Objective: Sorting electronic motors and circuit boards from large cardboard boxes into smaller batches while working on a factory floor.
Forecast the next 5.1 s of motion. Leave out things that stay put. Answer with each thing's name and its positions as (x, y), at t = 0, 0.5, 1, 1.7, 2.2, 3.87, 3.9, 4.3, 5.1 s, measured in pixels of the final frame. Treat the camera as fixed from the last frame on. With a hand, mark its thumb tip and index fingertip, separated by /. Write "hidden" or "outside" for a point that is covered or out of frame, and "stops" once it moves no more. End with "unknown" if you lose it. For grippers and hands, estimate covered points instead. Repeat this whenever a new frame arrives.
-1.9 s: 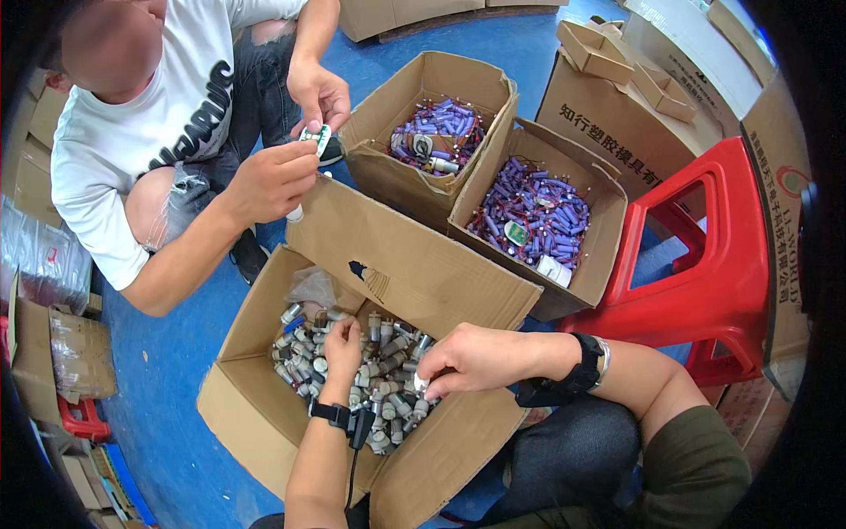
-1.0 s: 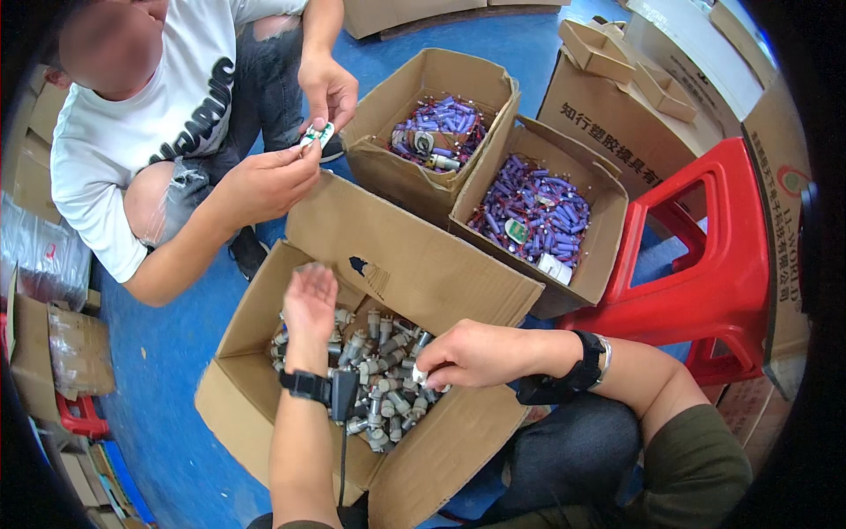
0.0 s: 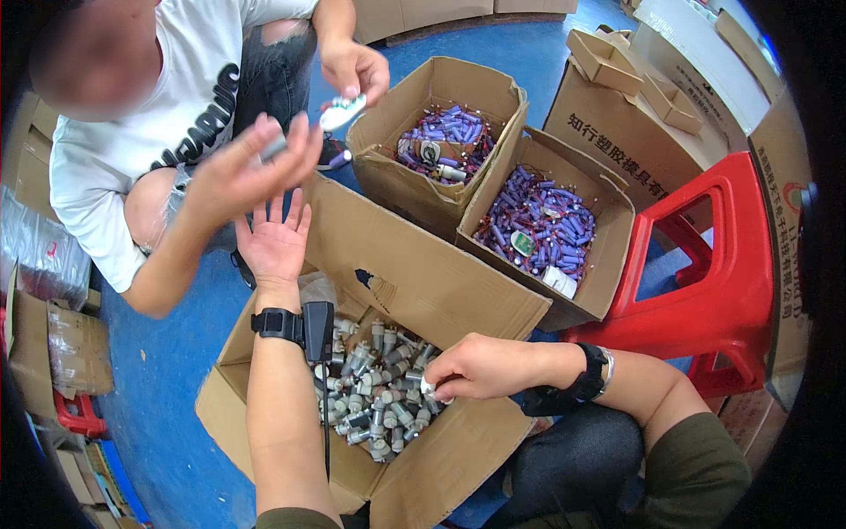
left hand: (238, 208)/(265, 183) (242, 244)/(274, 228) (276, 333)/(288, 332) (296, 308)/(308, 307) (320, 298)/(289, 270) (304, 322)/(292, 316) (305, 321)/(293, 313) (304, 325)/(296, 314) (291, 338)/(287, 333)

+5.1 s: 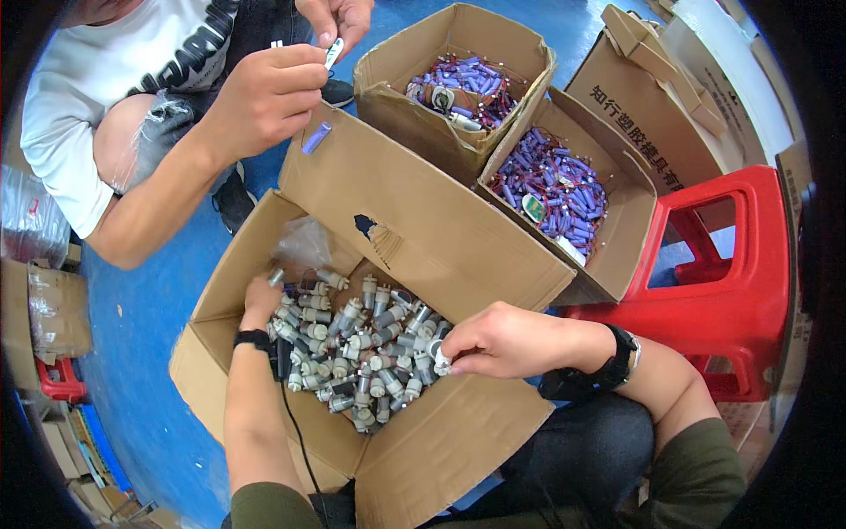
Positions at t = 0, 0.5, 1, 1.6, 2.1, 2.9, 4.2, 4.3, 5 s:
small white piece: (442, 357) (442, 298) (422, 161) (371, 232) hidden hidden (431, 330) (420, 316) (407, 267)
grey motor with wire: hidden (425, 327) (441, 250) (405, 296) (422, 288) (540, 368) (451, 378) hidden hidden
grey cylindrical motor: (275, 279) (394, 298) (365, 331) hidden hidden hidden hidden hidden hidden
left hand: (275, 289)/(271, 284) (383, 303)/(407, 283) (372, 347)/(374, 333) (284, 337)/(272, 329) (263, 311)/(257, 301) (261, 303)/(258, 295) (356, 279)/(358, 279) (360, 294)/(361, 299) (399, 298)/(420, 276)
right hand: (457, 373)/(458, 363) (448, 327)/(432, 313) (413, 174)/(411, 183) (369, 233)/(374, 241) (413, 359)/(418, 338) (517, 439)/(514, 434) (428, 350)/(426, 346) (411, 344)/(411, 340) (421, 291)/(419, 271)

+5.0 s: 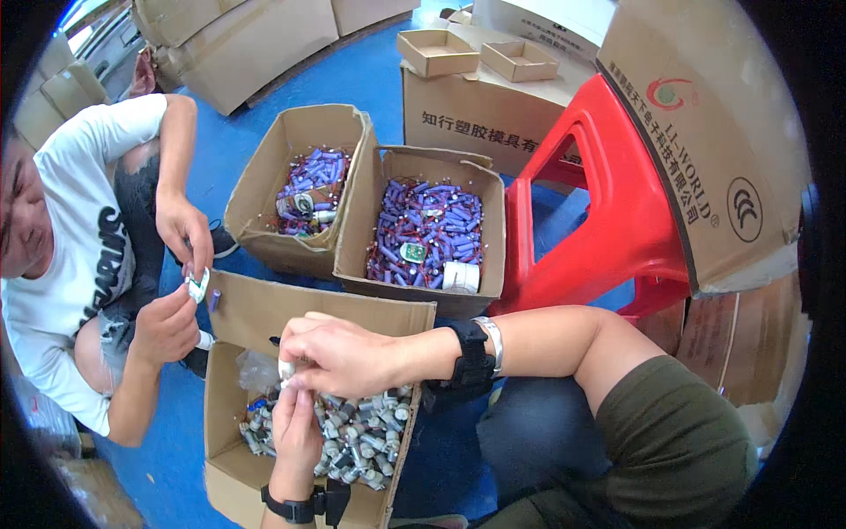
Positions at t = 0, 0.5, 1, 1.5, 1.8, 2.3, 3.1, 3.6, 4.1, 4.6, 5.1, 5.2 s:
small white piece: (286, 370) (407, 420) (566, 498) (684, 517) hidden hidden hidden hidden hidden hidden hidden hidden
left hand: (297, 388)/(311, 367) (342, 422)/(342, 416) outside unknown
right hand: (300, 381)/(296, 369) (443, 451)/(427, 426) (539, 508)/(551, 491) unknown

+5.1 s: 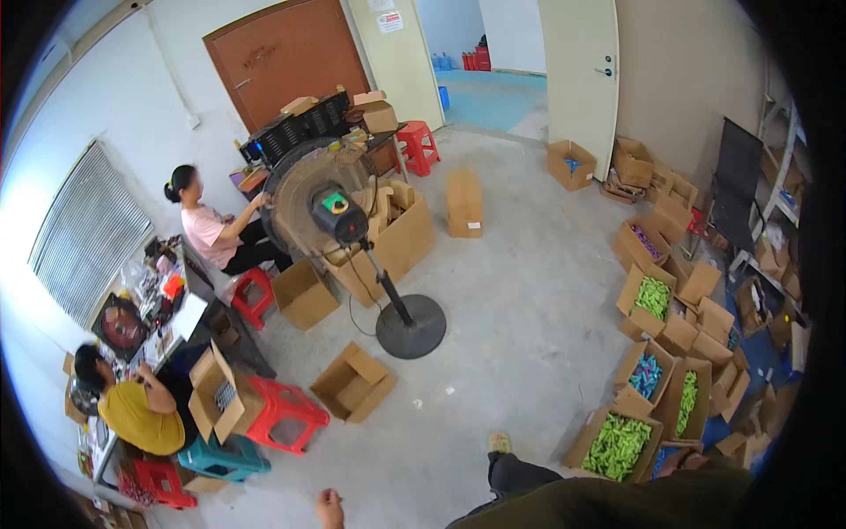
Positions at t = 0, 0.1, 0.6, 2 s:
left hand: (338, 499)/(335, 495) (364, 485)/(364, 482) (392, 358)/(394, 362) (421, 267)/(426, 274)
right hand: (651, 459)/(652, 453) (630, 398)/(634, 396) (556, 260)/(562, 260) (309, 176)/(308, 177)

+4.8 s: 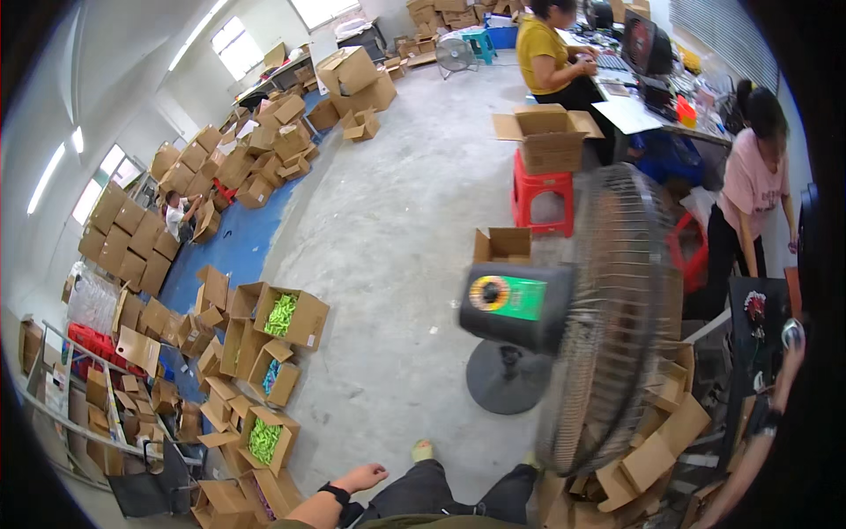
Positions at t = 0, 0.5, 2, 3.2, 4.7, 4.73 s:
white plates with green circuit boards: (726, 364) (288, 407) (203, 200) (170, 216) (191, 215) (191, 215)
left hand: (387, 475)/(383, 473) (285, 407)/(295, 407) (200, 201)/(203, 200) (169, 217)/(170, 217) (190, 215)/(192, 216) (190, 215)/(192, 216)

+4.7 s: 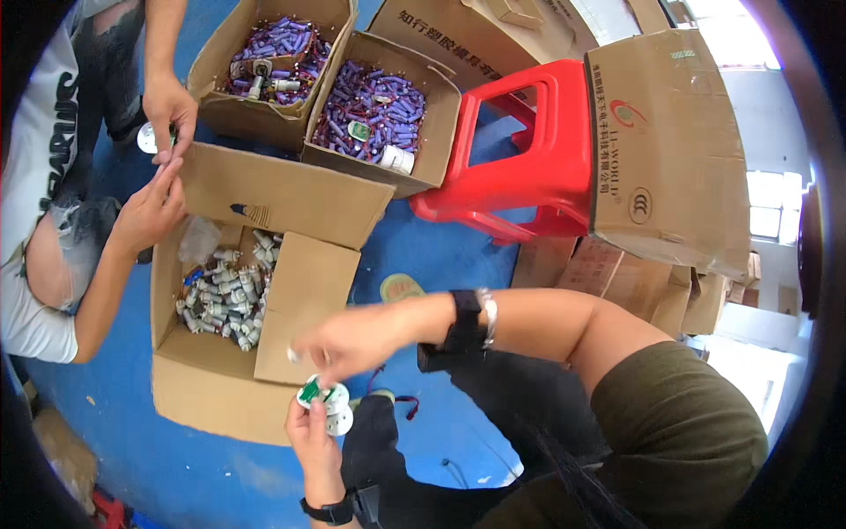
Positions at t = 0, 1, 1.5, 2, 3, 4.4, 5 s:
white plates with green circuit boards: (325, 402) (261, 395) (254, 429) (258, 425) (257, 399) (261, 380) (262, 372)
purple battery with wire: hidden hidden hidden hidden (359, 109) (363, 142) (333, 181)
left hand: (312, 402)/(315, 388) (253, 398)/(246, 385) (244, 416)/(237, 397) (185, 47)/(189, 54) (259, 401)/(243, 388) (249, 382)/(243, 368) (251, 374)/(245, 359)
right hand: (323, 379)/(305, 359) (334, 103)/(334, 96) outside (342, 115)/(344, 104) (397, 68)/(381, 75) (413, 81)/(400, 86) (392, 109)/(382, 115)

